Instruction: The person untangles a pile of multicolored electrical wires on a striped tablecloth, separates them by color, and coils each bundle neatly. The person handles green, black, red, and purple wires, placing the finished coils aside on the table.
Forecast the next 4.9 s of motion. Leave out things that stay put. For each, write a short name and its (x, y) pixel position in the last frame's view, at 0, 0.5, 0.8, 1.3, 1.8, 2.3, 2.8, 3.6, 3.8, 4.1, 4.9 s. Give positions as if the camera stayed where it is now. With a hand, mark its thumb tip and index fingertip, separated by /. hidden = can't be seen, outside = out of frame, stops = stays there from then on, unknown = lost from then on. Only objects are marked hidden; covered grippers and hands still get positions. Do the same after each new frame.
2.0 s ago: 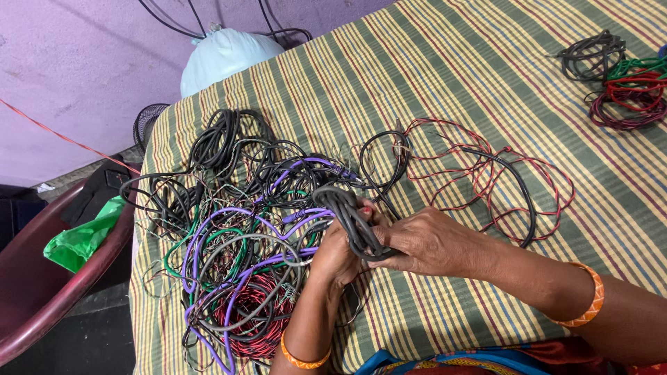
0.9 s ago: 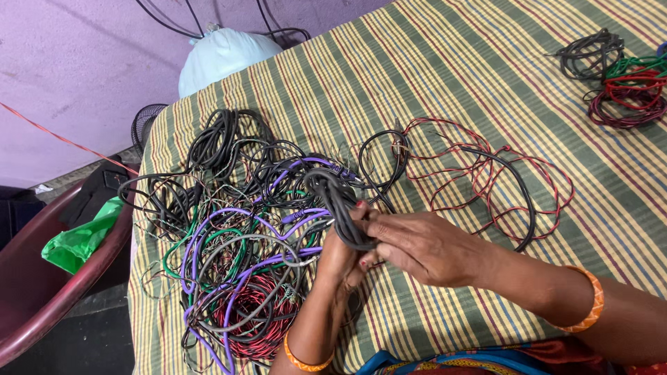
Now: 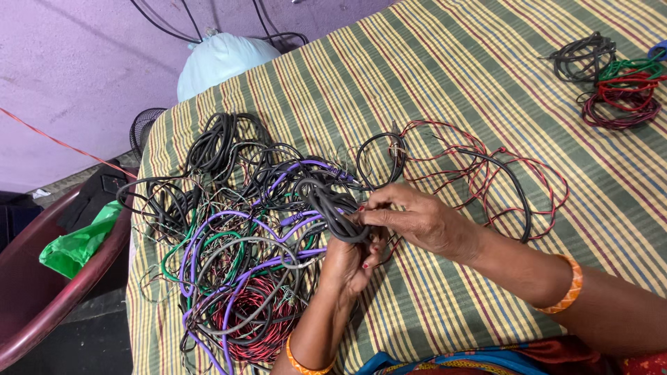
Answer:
dark gray coiled cable: (333, 211) (319, 226) (334, 222) (358, 183) (364, 181) (378, 178) (491, 82) (635, 29) (631, 30) (608, 36) (609, 36)
left hand: (361, 212)/(373, 217) (339, 212)/(356, 211) (344, 213)/(361, 211) (356, 203)/(374, 192) (371, 204)/(371, 202) (379, 208)/(341, 180) (404, 222)/(371, 178) (383, 212)/(372, 183) (345, 201)/(330, 172) (321, 194)/(312, 172) (335, 198)/(337, 179)
right hand: (383, 228)/(359, 217) (360, 256)/(351, 217) (362, 231)/(358, 205) (387, 188)/(375, 174) (386, 186)/(382, 171) (388, 181)/(378, 174) (503, 86)/(513, 68) (655, 16)/outside (649, 16)/outside (625, 39)/(636, 32) (437, 134)/(427, 130)

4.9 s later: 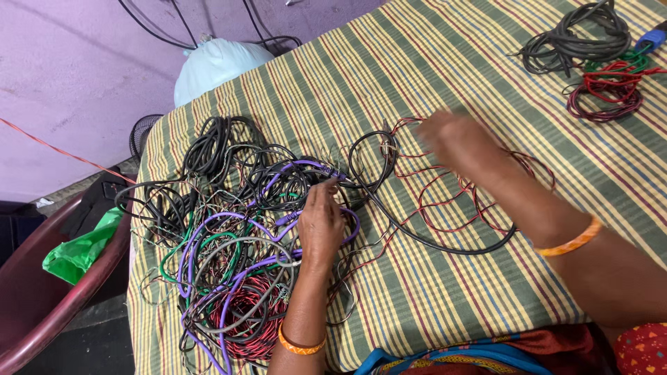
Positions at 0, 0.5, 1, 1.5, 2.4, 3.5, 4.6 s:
thick black cable: (459, 251) (459, 251) (437, 193) (492, 95) (365, 229) (368, 191) (385, 192)
loose red and black twisted wire: (472, 176) (472, 176) (472, 176) (472, 176) (455, 172) stops
left hand: (330, 198)/(332, 179) (309, 197)/(310, 176) (318, 200)/(318, 176) (359, 201)/(357, 190) (289, 187)/(283, 170) (267, 193)/(266, 166) (386, 223)/(386, 200)
right hand: (429, 133)/(420, 129) (393, 186)/(398, 178) (399, 195)/(399, 194) (532, 61)/(500, 68) (477, 156)/(474, 136) (412, 191)/(400, 194) (406, 183)/(375, 206)

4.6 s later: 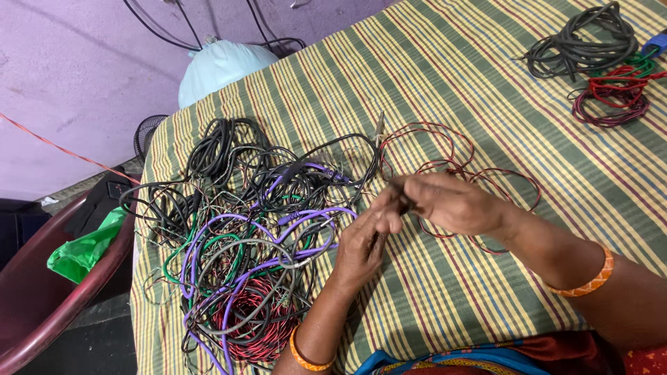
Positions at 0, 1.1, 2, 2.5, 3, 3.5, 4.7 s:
thick black cable: (391, 194) (418, 139) (397, 219) (423, 223) (433, 177) (395, 224) (427, 195)
left hand: (390, 225)/(391, 202) (370, 210)/(372, 178) (376, 216)/(365, 205) (357, 196)/(355, 176) (397, 229)/(413, 216) (388, 232)/(369, 216) (406, 234)/(396, 219)
right hand: (412, 185)/(380, 208) (469, 150)/(405, 122) (404, 233)/(430, 241) (455, 227)/(453, 264) (408, 201)/(384, 171) (395, 230)/(407, 235) (404, 218)/(437, 227)

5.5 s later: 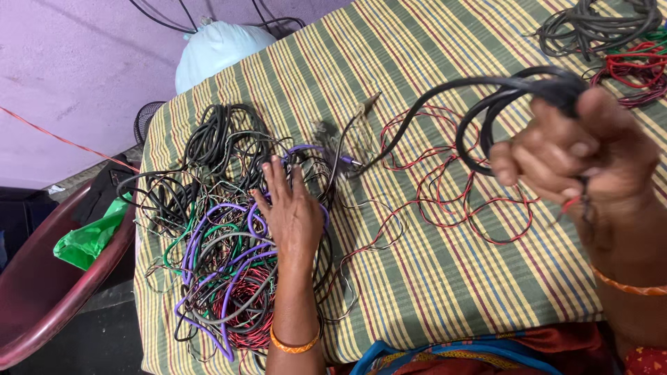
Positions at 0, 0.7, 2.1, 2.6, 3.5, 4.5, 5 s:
thick black cable: (516, 117) (470, 136) (448, 223) (445, 151) (409, 192) (408, 227) (406, 230)
left hand: (303, 196)/(295, 167) (382, 204)/(383, 177) (369, 199)/(365, 193) (405, 229)/(406, 211) (390, 235)/(375, 180) (417, 257)/(400, 189) (399, 260)/(399, 212)
right hand: (603, 91)/(590, 152) (523, 133)/(505, 160) (498, 231)/(498, 266) (448, 175)/(416, 174) (395, 214)/(415, 215) (394, 215)/(411, 234) (399, 262)/(415, 252)

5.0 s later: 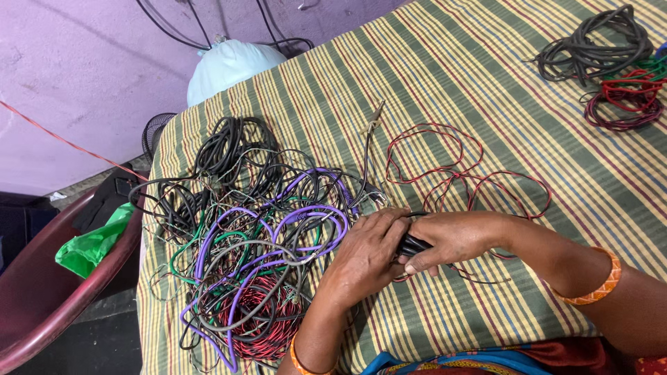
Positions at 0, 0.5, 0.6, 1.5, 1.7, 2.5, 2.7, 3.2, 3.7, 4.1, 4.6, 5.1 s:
thick black cable: (413, 237) (401, 231) (402, 228) (403, 231) (401, 229) (395, 227) (398, 242) (345, 210) (359, 202) (372, 204) (378, 209) (381, 214)
left hand: (405, 266)/(408, 219) (397, 238)/(385, 211) (395, 233)/(382, 210) (390, 233)/(386, 195) (392, 229)/(379, 191) (389, 229)/(380, 222) (395, 241)/(384, 231) (338, 210)/(329, 212) (346, 209)/(338, 202) (353, 213)/(347, 205) (372, 215)/(363, 206) (377, 224)/(374, 210)
right hand: (405, 269)/(420, 260) (398, 245)/(393, 232) (389, 232)/(386, 214) (407, 177)/(410, 182) (401, 184)/(406, 181) (419, 180)/(386, 158) (406, 193)/(389, 177) (421, 168)/(410, 151) (422, 184)/(393, 171) (436, 217)/(413, 201) (404, 221)/(397, 207) (398, 227)/(393, 214)

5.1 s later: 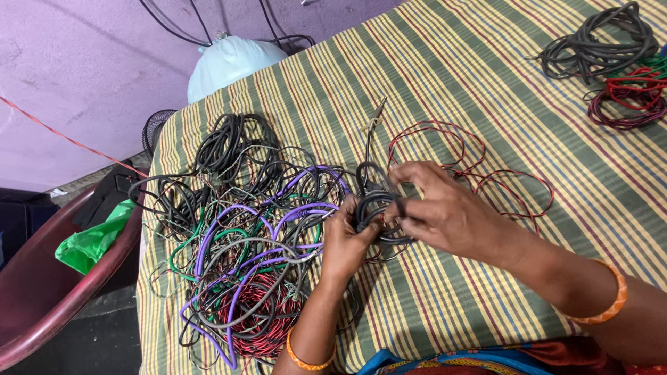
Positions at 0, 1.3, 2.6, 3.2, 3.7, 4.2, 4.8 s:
thick black cable: (381, 211) (384, 220) (362, 216) (389, 213) (400, 242) (373, 228) (366, 210)
left hand: (378, 222)/(374, 208) (377, 230)/(373, 220) (343, 199)/(345, 212) (379, 205)/(372, 213) (405, 247)/(402, 219) (380, 222)/(371, 227) (355, 199)/(355, 206)
right hand: (399, 225)/(394, 212) (407, 223)/(385, 194) (488, 163)/(476, 180) (398, 216)/(407, 208) (404, 254)/(405, 231) (423, 213)/(431, 216) (398, 209)/(396, 213)

